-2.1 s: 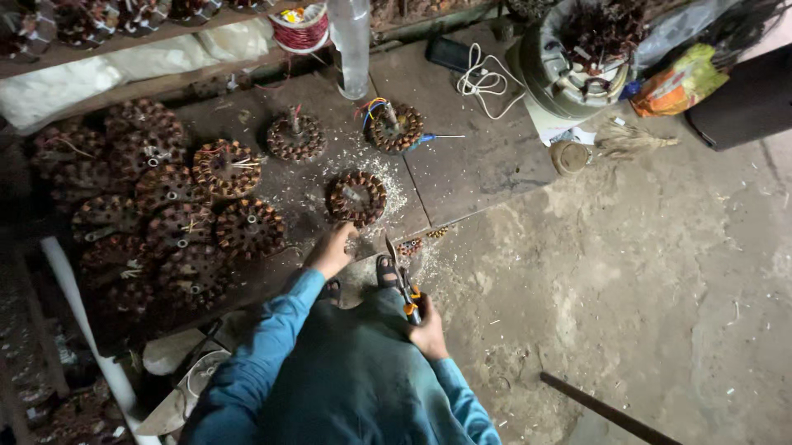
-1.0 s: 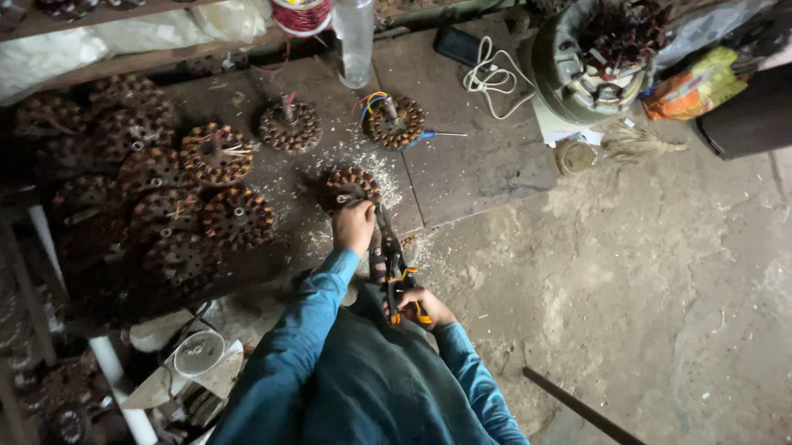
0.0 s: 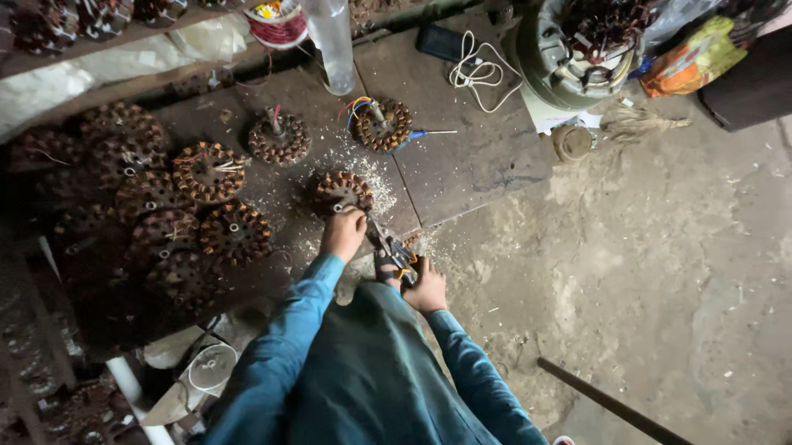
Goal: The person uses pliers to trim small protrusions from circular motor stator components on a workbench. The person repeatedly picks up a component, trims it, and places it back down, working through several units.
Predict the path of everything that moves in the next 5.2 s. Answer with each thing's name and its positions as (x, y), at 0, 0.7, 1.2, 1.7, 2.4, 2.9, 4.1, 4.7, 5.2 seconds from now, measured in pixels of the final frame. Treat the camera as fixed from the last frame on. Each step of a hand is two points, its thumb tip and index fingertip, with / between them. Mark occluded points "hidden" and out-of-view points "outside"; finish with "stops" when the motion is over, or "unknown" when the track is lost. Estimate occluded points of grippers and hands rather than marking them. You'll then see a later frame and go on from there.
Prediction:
orange and black handled cutting pliers: (397, 253) (402, 286) (405, 290) (396, 282) (406, 281) (392, 263) (394, 270) (391, 271) (393, 261)
left hand: (366, 218)/(363, 218) (334, 223)/(333, 221) (332, 235)/(322, 233) (362, 223)/(357, 219) (364, 220)/(360, 220) (360, 220)/(358, 220) (356, 223)/(355, 223) (363, 225)/(359, 224) (351, 228)/(352, 221)
right hand: (395, 282)/(418, 260) (407, 321)/(403, 298) (410, 323)/(405, 298) (404, 317)/(401, 300) (409, 312)/(406, 309) (405, 299)/(400, 299) (405, 307)/(399, 306) (394, 305)/(394, 303) (403, 284)/(422, 267)

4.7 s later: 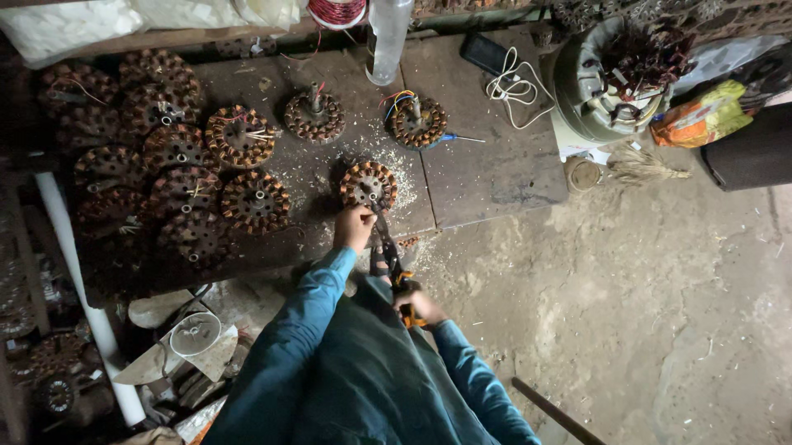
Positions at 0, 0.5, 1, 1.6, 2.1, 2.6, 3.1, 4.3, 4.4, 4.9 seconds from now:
orange and black handled cutting pliers: (395, 266) (397, 256) (406, 283) (409, 274) (408, 265) (404, 271) (406, 281) (403, 269) (401, 267) (370, 289)
round copper-wound motor stator: (369, 187) (365, 189) (357, 189) (364, 189) (360, 187) (367, 193) (369, 195) (366, 190) (366, 190) (334, 201)
left hand: (374, 216)/(371, 215) (363, 217)/(365, 211) (363, 207)/(360, 203) (360, 218)/(364, 205) (361, 218)/(364, 208) (362, 219)/(368, 207) (363, 222)/(368, 200) (369, 222)/(365, 221) (368, 221)/(365, 220) (362, 233)/(363, 220)
right hand: (393, 299)/(392, 297) (403, 280)/(424, 267) (401, 313)/(411, 292) (412, 310)/(413, 289) (420, 295)/(414, 295) (407, 298)/(418, 288) (412, 316)/(421, 302) (413, 308)/(409, 313) (413, 309)/(408, 313) (393, 306)/(396, 301)

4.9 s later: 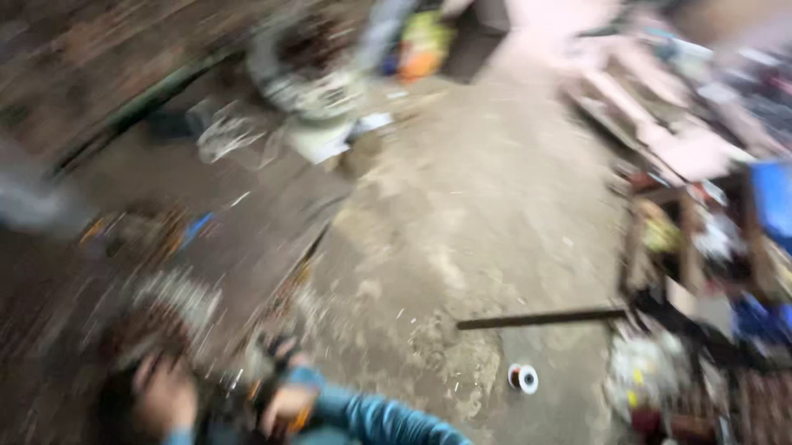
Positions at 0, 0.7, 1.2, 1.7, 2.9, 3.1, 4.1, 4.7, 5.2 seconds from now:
orange and black handled cutting pliers: (254, 389) (265, 349) (305, 342) (306, 318) (304, 330) (295, 329) (279, 382) (253, 381) (266, 363)
round copper-wound motor stator: (148, 340) (184, 314) (177, 309) (182, 315) (182, 333) (186, 328) (182, 327) (199, 332) (184, 327)
left hand: (204, 347)/(197, 333) (202, 345)/(193, 327) (209, 325)/(192, 316) (201, 329)/(195, 325) (226, 337)/(190, 334) (225, 346)/(191, 336) (210, 355)/(193, 340) (187, 298)/(187, 307) (168, 298)/(169, 304)
right hand: (288, 386)/(289, 378) (272, 392)/(275, 388) (316, 382)/(310, 355) (322, 353)/(313, 337) (333, 343)/(328, 336) (326, 340)/(332, 343) (285, 423)/(284, 418) (258, 420)/(250, 427) (276, 397)/(272, 399)

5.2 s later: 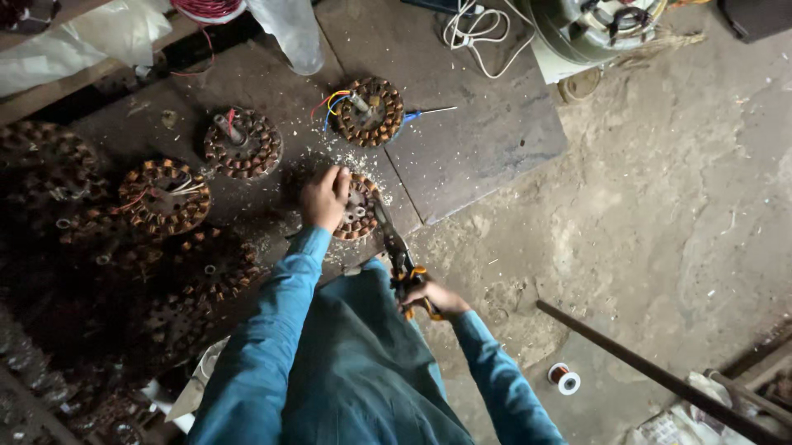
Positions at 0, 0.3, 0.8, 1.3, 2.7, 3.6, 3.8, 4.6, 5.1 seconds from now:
orange and black handled cutting pliers: (403, 263) (400, 263) (406, 260) (392, 277) (402, 261) (402, 250) (412, 246) (400, 264) (402, 253)
left hand: (345, 171)/(341, 174) (340, 173)/(338, 175) (339, 177)/(338, 175) stops
right hand: (406, 299)/(399, 296) (405, 297)/(396, 285) (412, 287)/(408, 270) (399, 319)/(391, 309) (403, 294)/(401, 282) (413, 280)/(436, 259) (429, 274)/(437, 258) (410, 283)/(416, 262) (414, 284)/(435, 263)

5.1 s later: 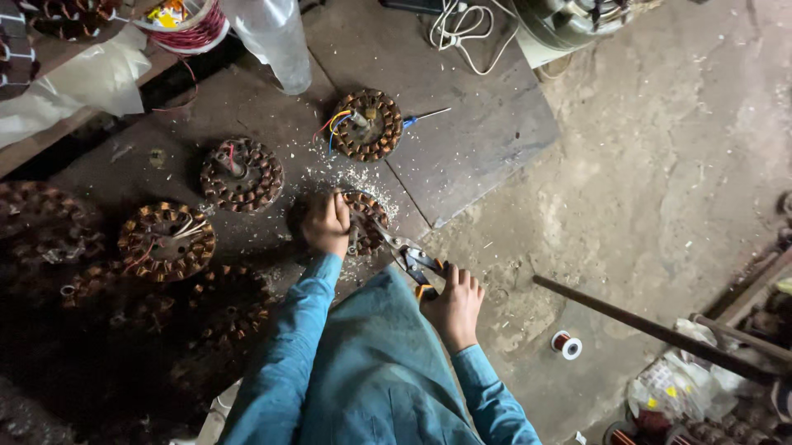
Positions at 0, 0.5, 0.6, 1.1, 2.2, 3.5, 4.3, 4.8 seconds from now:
orange and black handled cutting pliers: (413, 261) (424, 253) (426, 253) (415, 252) (405, 253) (479, 224) (457, 216) (451, 225)
round copper-wound motor stator: (358, 222) (360, 222) (363, 225) (354, 220) (349, 218) (326, 190) (349, 169) (349, 169)
left hand: (339, 194)/(337, 190) (340, 197)/(337, 195) (339, 195)/(336, 192) (340, 189)/(339, 183) (339, 189)/(337, 181) (365, 223)/(357, 226) (441, 252)/(422, 238) (489, 254)/(460, 243)
right hand: (429, 290)/(447, 267) (435, 278)/(456, 256) (439, 271)/(456, 253) (425, 283)/(416, 267) (410, 274)/(412, 257) (490, 258)/(490, 244) (473, 249)/(465, 228) (460, 260)/(456, 237)

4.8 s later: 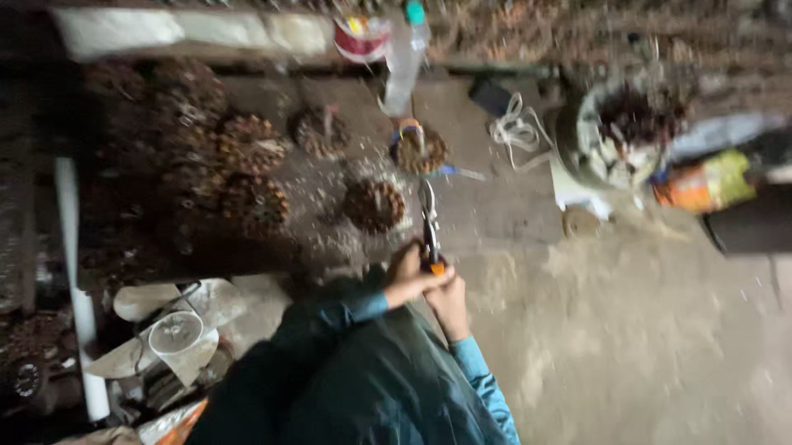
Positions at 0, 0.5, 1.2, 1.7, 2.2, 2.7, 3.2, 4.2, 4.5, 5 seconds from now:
orange and black handled cutting pliers: (432, 241) (393, 288) (386, 283) (387, 270) (392, 274) (385, 265) (382, 275) (389, 265) (381, 263) (379, 278)
left hand: (451, 269)/(432, 254) (357, 223)/(353, 214) (370, 227)/(363, 214) (371, 229)/(364, 217) (376, 232)/(375, 226) (402, 282)/(399, 284) (364, 197)/(350, 172) stops
right hand: (426, 280)/(431, 261) (380, 313)/(391, 312) (376, 312)/(385, 321) (379, 300)/(381, 314) (379, 312)/(387, 321) (373, 309)/(379, 314) (378, 313)/(381, 315) (387, 298)/(391, 300) (377, 294)/(380, 300) (368, 305)/(374, 305)

